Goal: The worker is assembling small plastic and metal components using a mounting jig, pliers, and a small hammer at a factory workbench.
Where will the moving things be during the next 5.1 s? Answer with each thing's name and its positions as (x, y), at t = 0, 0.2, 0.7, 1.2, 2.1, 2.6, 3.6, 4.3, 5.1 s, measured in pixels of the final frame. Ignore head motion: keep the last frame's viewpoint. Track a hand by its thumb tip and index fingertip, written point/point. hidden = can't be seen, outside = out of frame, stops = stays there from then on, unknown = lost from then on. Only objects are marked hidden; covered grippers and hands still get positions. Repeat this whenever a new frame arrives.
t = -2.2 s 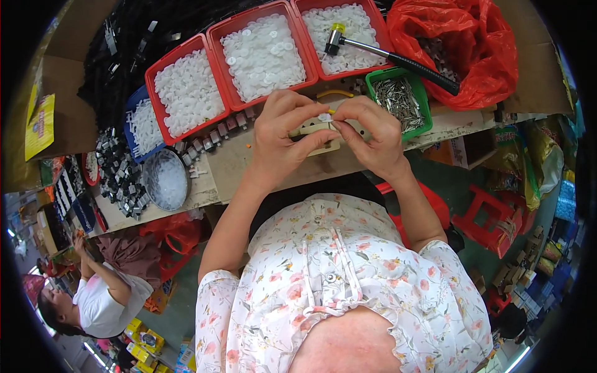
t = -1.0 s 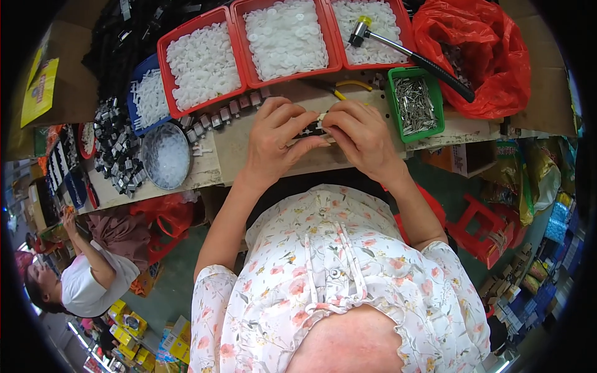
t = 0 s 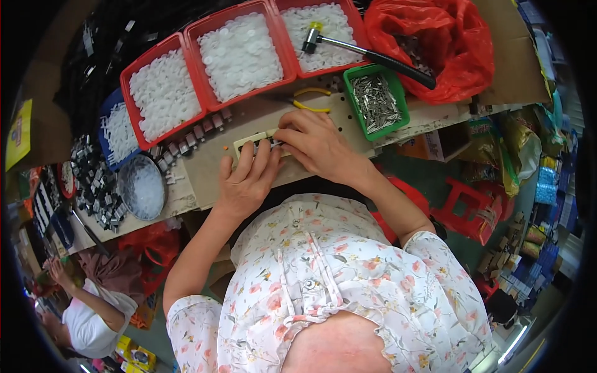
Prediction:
white plastic rod: hidden hidden hidden hidden (207, 176) (171, 190) (146, 170) (244, 143) (268, 132)
small metal shaft piece: hidden hidden hidden hidden hidden hidden hidden (266, 141) (275, 132)
left hand: (276, 163)/(273, 150) (274, 161)/(273, 148) (276, 163)/(277, 149) (150, 146)/(146, 138) (200, 189)/(195, 171) (174, 195)/(170, 188) (145, 173)/(142, 167) (230, 149)/(227, 139) (255, 136)/(254, 126)
right hand: (289, 147)/(283, 134) (338, 110)/(329, 98) (418, 37)/(421, 34) (428, 40)/(429, 35) (426, 50)/(425, 45) (429, 50)/(426, 44) (433, 57)/(430, 50) (279, 146)/(274, 130) (299, 132)/(282, 120)

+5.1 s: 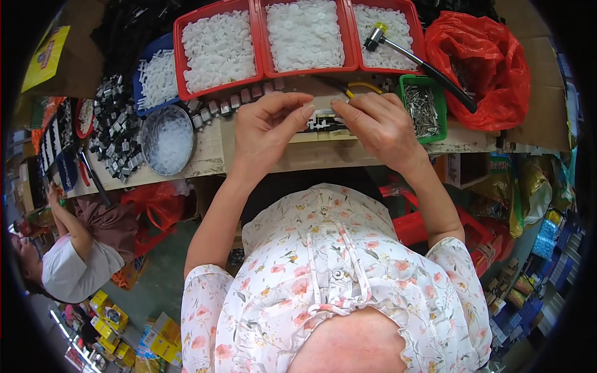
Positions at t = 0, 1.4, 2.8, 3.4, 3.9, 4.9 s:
white plastic rod: (322, 112) (327, 118) (340, 123) (343, 125) (343, 125) hidden
small metal shaft piece: (333, 113) (344, 119) (351, 124) (355, 122) (355, 122) hidden
left hand: (309, 113)/(308, 103) (313, 122)/(315, 110) (326, 130)/(325, 123) (324, 132)/(327, 123) (326, 134)/(328, 126) (285, 103)/(280, 86)
right hand: (349, 121)/(338, 105) (349, 133)/(345, 111) (352, 136)/(351, 120) (362, 119)/(358, 99) outside (344, 131)/(343, 107)

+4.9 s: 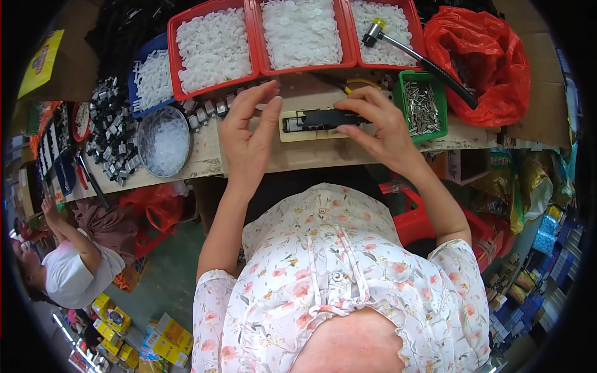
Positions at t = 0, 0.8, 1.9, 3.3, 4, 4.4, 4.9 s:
small hammer with yellow tip and black grip: (421, 60) (421, 60) (394, 143) (365, 134) (414, 131) (418, 53) (418, 57)
black plastic housing with motor and gears: (315, 122) (315, 122) (315, 122) (315, 122) (315, 122) (332, 131) (283, 117)
black plastic housing cover: (331, 118) (335, 121) (336, 120) (336, 120) (336, 120) (340, 120) (297, 105)
left hand: (282, 101)/(276, 83) (319, 133)/(315, 117) (319, 137)/(326, 119) (307, 161)/(311, 141) (321, 140)/(325, 125) (322, 134)/(329, 115) (308, 102)/(305, 81)
right hand: (343, 129)/(341, 104) (332, 131)/(328, 107) (392, 142)/(389, 120) (354, 133)/(346, 110) (404, 125)/(403, 109) (400, 42)/(401, 32) (368, 102)/(363, 89)

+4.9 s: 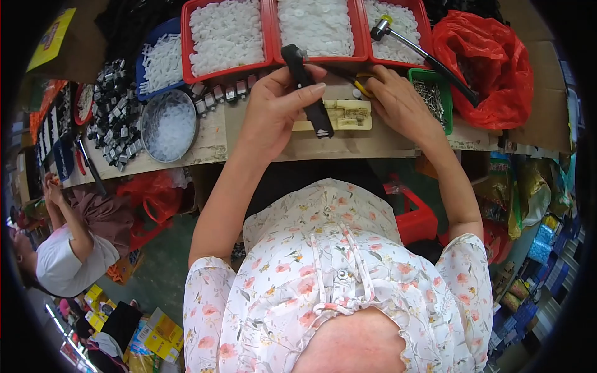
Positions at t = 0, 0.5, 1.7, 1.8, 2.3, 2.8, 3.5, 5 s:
yellow-handled pliers: (359, 82) (389, 87) (373, 149) (362, 150) (366, 88) stops
black plastic housing with motor and gears: (307, 90) (321, 110) (314, 171) (295, 175) hidden hidden hidden hidden
black plastic housing cover: (309, 93) (321, 110) (314, 171) (295, 175) hidden hidden hidden hidden
black plastic housing shell: hidden hidden hidden hidden hidden hidden (379, 53) (323, 113)
left hand: (320, 90)/(318, 70) (347, 98)/(330, 99) (318, 147)/(329, 178) (304, 156)/(310, 182) (261, 148)/(261, 141) outside (331, 71)/(336, 70) (271, 115)/(282, 97)
right hand: (376, 97)/(372, 84) (395, 102)/(393, 94) (383, 154)/(378, 147) (374, 152)/(368, 146) (381, 106)/(375, 92) (375, 112)/(369, 90) (373, 69)/(359, 52) (337, 123)/(337, 115)

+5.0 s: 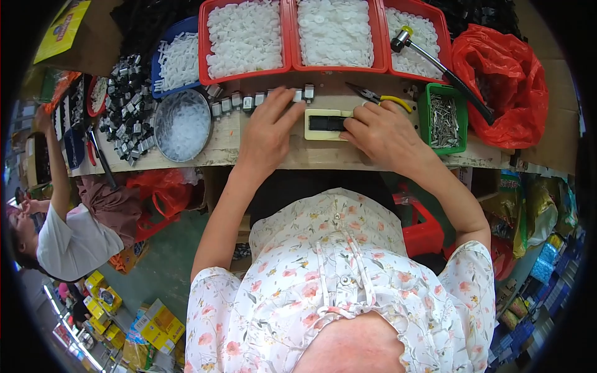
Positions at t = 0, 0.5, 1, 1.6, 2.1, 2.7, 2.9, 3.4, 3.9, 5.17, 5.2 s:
small silver motor: (309, 92) (315, 90) (338, 82) (323, 115) (322, 118) stops
small white plastic gear: hidden hidden hidden hidden hidden hidden hidden hidden (332, 83) (342, 113) (340, 115)
thin metal pin: hidden hidden hidden hidden hidden hidden hidden hidden (346, 85) (345, 114) (344, 115)
left hand: (287, 121)/(298, 103) (279, 120)/(292, 99) (278, 122)/(292, 100) (280, 119)/(292, 100) (305, 137)/(314, 120) (282, 102)/(283, 85) (256, 53)/(264, 45) (260, 48)/(267, 43) (322, 81)/(324, 79) (342, 128)/(339, 105) (341, 130)/(338, 107)
right hand: (352, 135)/(354, 126) (315, 95)/(323, 85) (348, 95)/(345, 79) (327, 122)/(333, 111) (324, 128)/(335, 123) (439, 113)/(440, 105) (442, 115)/(443, 110) (444, 110)/(445, 106) (353, 93)/(354, 84) (350, 114)/(352, 106) (349, 116)/(351, 108)

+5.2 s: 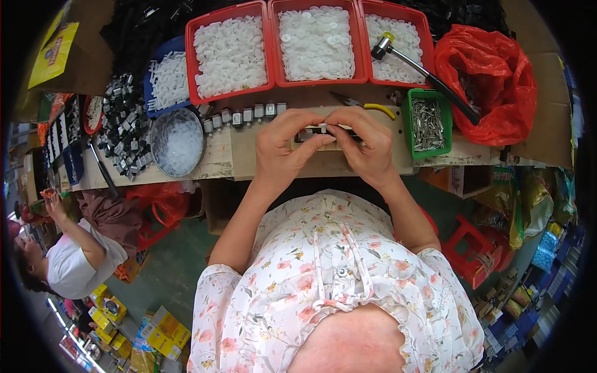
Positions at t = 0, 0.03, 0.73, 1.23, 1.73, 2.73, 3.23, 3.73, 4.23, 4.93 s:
flat white plastic gear: hidden hidden hidden hidden hidden hidden (344, 92) (343, 106) (342, 114) (322, 135)
thin metal pin: hidden hidden hidden hidden hidden hidden (343, 105) (344, 110) (344, 114) (325, 135)
left hand: (326, 139)/(322, 119) (325, 141)/(321, 120) (315, 157)/(320, 140) (316, 157)/(318, 139) (318, 152)/(318, 140) (314, 63)/(316, 59) (338, 92)/(339, 85) (333, 107)/(338, 100) (334, 121)/(338, 109) (313, 152)/(313, 134)
right hand: (332, 127)/(334, 120) (332, 128)/(333, 121) (329, 134)/(329, 128) (329, 134)/(329, 128) (386, 122)/(386, 114) (420, 114)/(421, 108) (345, 111)/(345, 106) (342, 115)/(343, 112) (348, 118)/(346, 110) (335, 140)/(335, 133)

